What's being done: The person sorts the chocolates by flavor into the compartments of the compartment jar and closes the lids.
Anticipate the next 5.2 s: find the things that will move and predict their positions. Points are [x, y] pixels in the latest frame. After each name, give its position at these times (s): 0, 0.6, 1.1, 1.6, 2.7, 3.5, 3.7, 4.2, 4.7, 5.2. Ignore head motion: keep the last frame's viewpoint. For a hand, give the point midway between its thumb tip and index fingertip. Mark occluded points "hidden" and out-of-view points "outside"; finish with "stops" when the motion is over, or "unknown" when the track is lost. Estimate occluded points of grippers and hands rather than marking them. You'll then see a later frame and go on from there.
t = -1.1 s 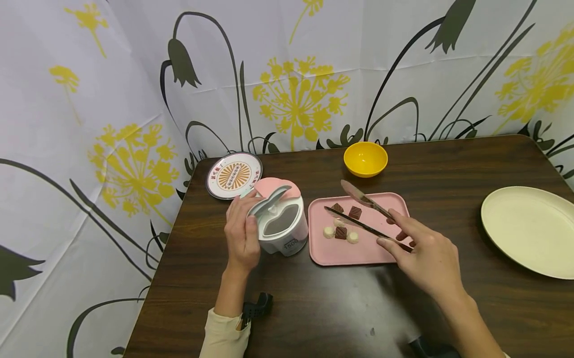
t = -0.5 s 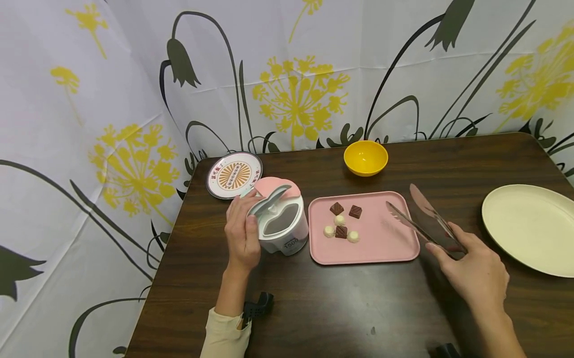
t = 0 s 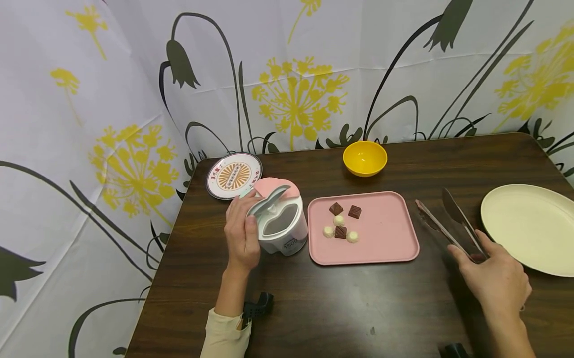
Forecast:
left hand: [248, 209] [247, 209] [248, 209] [247, 209] [248, 209] [247, 208] [248, 209] [254, 218] [256, 218] unknown
right hand: [450, 237] [449, 237] [448, 240] [448, 239] [325, 211] [276, 202] [277, 202] [281, 207] [283, 213] [283, 219]

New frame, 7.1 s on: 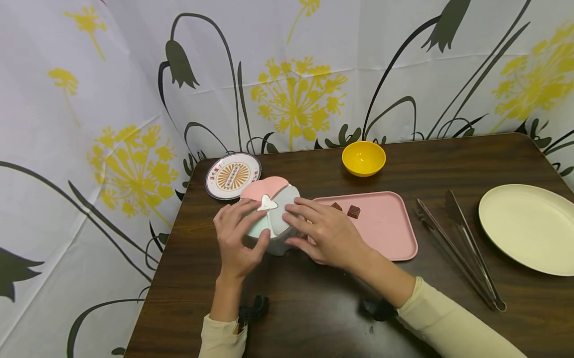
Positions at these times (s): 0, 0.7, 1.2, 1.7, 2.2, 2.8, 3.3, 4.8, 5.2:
left hand: [256, 221] [250, 227] [257, 233] [263, 230] [266, 230] [265, 228] [253, 222] [242, 212] [242, 212]
right hand: [275, 229] [276, 226] [274, 227] [283, 218] [285, 218] [286, 216] [279, 211] [337, 208] [402, 214]

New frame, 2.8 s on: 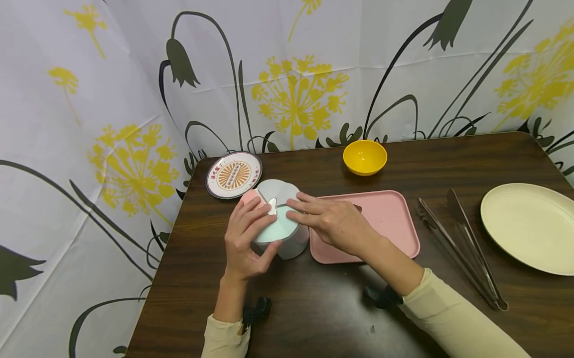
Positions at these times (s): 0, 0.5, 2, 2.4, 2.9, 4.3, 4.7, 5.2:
metal tongs: [462, 243] [462, 243] [462, 243] [462, 243] [465, 242] [435, 230] [400, 224] [389, 222]
left hand: [266, 227] [254, 221] [243, 211] [243, 211] [244, 213] [252, 213] stops
right hand: [287, 216] [280, 210] [338, 208] [403, 214] [448, 231] [427, 230] [392, 228] [381, 227]

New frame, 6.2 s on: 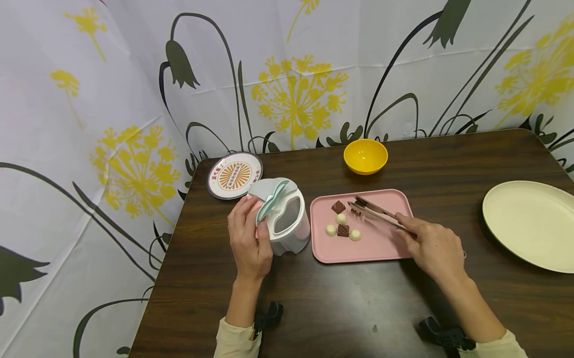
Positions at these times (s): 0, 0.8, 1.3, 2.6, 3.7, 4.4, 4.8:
metal tongs: [390, 220] [400, 209] [406, 215] [355, 215] [332, 221] [373, 213] [370, 213]
brown square chocolate: [358, 207] [380, 200] [382, 200] [320, 200] hidden hidden hidden
right hand: [384, 223] [394, 215] [400, 220] [354, 221] [327, 223] [365, 217] [360, 215]

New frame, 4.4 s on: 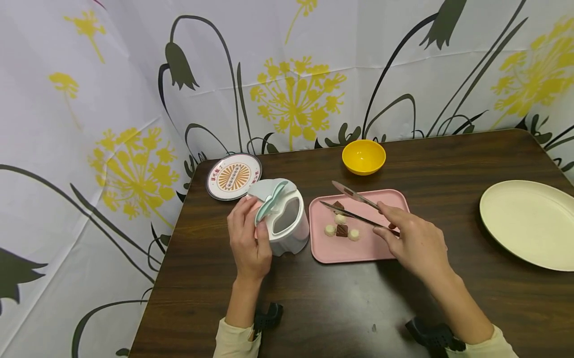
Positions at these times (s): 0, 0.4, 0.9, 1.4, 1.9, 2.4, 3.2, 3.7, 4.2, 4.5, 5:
metal tongs: [371, 213] [369, 213] [367, 215] [367, 214] [369, 209] [354, 207] [330, 219] [330, 219] [346, 219] [367, 232] [373, 238]
brown square chocolate: [337, 207] [337, 207] [338, 205] [339, 204] [340, 195] [313, 189] [290, 207] hidden hidden hidden hidden
right hand: [363, 217] [359, 215] [356, 216] [356, 216] [360, 211] [347, 211] [324, 223] [325, 223] [340, 223] [359, 233] [364, 239]

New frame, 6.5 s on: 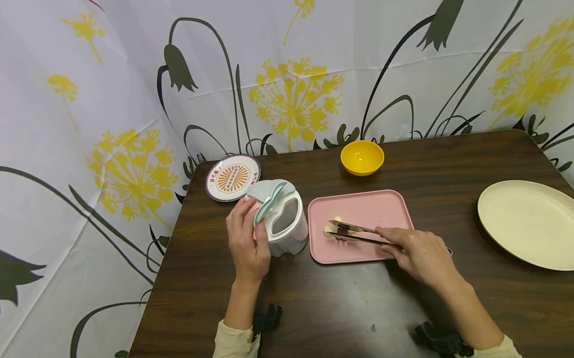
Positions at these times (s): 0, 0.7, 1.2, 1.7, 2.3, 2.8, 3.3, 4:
metal tongs: [375, 237] [375, 236] [372, 236] [372, 233] [375, 235] [376, 232] [365, 221] [329, 220]
brown square chocolate: [343, 230] [342, 230] [343, 231] [342, 235] [343, 228] [342, 223] [324, 209] [289, 208]
right hand: [366, 237] [365, 237] [362, 236] [364, 233] [365, 235] [367, 233] [360, 224] [324, 222]

